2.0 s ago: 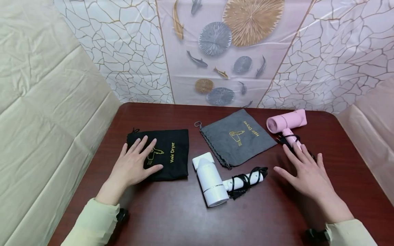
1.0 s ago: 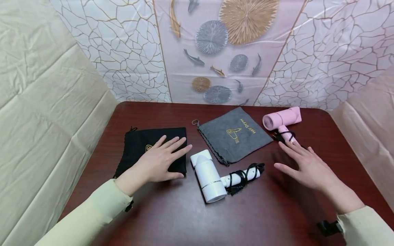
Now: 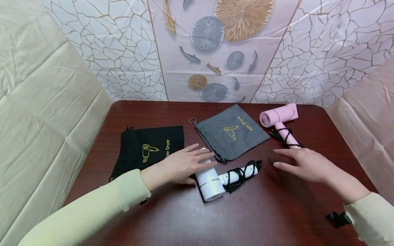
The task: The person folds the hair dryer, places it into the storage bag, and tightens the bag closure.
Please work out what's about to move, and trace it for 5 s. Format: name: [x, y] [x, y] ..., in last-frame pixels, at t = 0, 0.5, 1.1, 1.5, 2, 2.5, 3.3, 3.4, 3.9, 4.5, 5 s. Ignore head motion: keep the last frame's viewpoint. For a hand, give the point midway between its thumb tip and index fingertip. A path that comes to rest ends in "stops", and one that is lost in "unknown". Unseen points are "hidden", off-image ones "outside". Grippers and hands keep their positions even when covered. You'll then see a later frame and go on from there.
white hair dryer: [209, 176] [210, 176] [209, 179] [210, 181] [210, 175] [209, 161] [206, 157] [206, 158] [205, 156] [203, 157] [202, 158]
left hand: [210, 174] [213, 174] [211, 180] [211, 184] [212, 180] [210, 165] [209, 161] [209, 162] [210, 160] [207, 161] [206, 162]
right hand: [278, 157] [275, 159] [273, 160] [269, 160] [265, 150] [255, 137] [236, 125] [234, 125] [231, 119] [224, 120] [221, 121]

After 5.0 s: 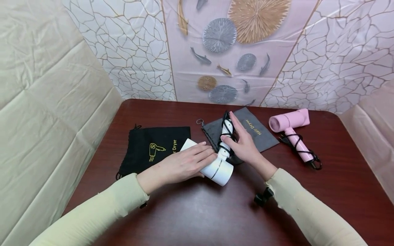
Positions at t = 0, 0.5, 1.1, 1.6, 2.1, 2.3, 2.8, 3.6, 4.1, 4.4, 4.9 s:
white hair dryer: [209, 160] [210, 159] [211, 162] [212, 162] [212, 161] [213, 162] [211, 158] [216, 172] stops
left hand: [213, 164] [213, 163] [214, 167] [215, 167] [215, 166] [216, 166] [215, 164] [220, 177] stops
right hand: [229, 123] [219, 125] [217, 130] [216, 131] [210, 137] [211, 138] [223, 138] [237, 149] [239, 154] [242, 157] [244, 167]

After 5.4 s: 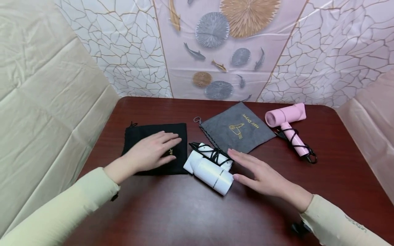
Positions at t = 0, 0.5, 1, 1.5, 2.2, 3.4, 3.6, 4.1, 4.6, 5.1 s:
black drawstring bag: [154, 149] [154, 149] [154, 149] [154, 149] [152, 149] [137, 126] [145, 129] [153, 132] [154, 131] [156, 134]
left hand: [182, 148] [146, 141] [133, 143] [133, 148] [133, 148] [126, 107] [136, 115] [152, 132] [160, 137] [169, 138]
right hand: [235, 164] [234, 164] [234, 164] [233, 165] [233, 164] [232, 162] [231, 162] [231, 165] [226, 172] [218, 183]

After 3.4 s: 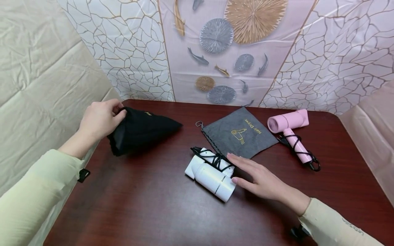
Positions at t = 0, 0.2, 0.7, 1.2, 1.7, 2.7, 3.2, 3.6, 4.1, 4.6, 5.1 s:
white hair dryer: [211, 174] [211, 174] [211, 174] [211, 174] [211, 174] [211, 174] [209, 175] [200, 171] [194, 165] [193, 161] [188, 161]
black drawstring bag: [140, 131] [148, 133] [155, 136] [156, 135] [159, 137] [159, 139] [158, 139] [160, 139] [162, 143] [164, 145] [165, 146]
left hand: [129, 111] [139, 118] [154, 135] [162, 141] [172, 142] [172, 140] [171, 138] [174, 137] [177, 142] [183, 143] [187, 142]
right hand: [234, 167] [233, 167] [233, 170] [228, 177] [220, 188] [223, 185] [220, 183] [211, 182] [206, 175] [203, 170] [198, 172]

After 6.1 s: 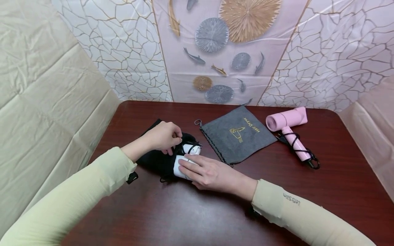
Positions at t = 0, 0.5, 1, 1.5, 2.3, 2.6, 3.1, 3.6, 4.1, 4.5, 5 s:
white hair dryer: [179, 160] [175, 161] [173, 163] [172, 165] [178, 159] [181, 160] [182, 161] [185, 160] [185, 162] [184, 163] [186, 166]
left hand: [186, 141] [189, 142] [190, 142] [186, 139] [184, 145] [186, 148] [187, 146] [190, 146] [192, 145] [190, 148] [194, 156]
right hand: [190, 172] [188, 174] [189, 176] [189, 178] [192, 173] [191, 169] [190, 170] [196, 169] [191, 164] [191, 165] [206, 147]

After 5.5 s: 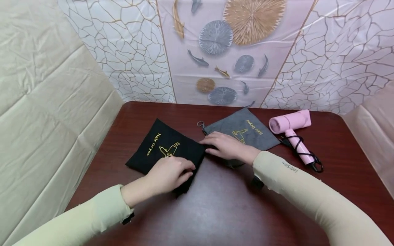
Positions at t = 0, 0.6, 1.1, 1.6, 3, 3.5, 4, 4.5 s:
white hair dryer: hidden hidden hidden [184, 162] [172, 158] [170, 162] [169, 156] [165, 142]
black drawstring bag: [167, 154] [167, 154] [167, 152] [173, 143] [174, 140] [173, 142] [173, 140] [171, 134]
left hand: [197, 171] [190, 191] [185, 186] [172, 166] [154, 157] [149, 169] [144, 157] [132, 141]
right hand: [206, 147] [207, 149] [208, 150] [211, 146] [203, 156] [205, 160] [209, 151] [220, 137]

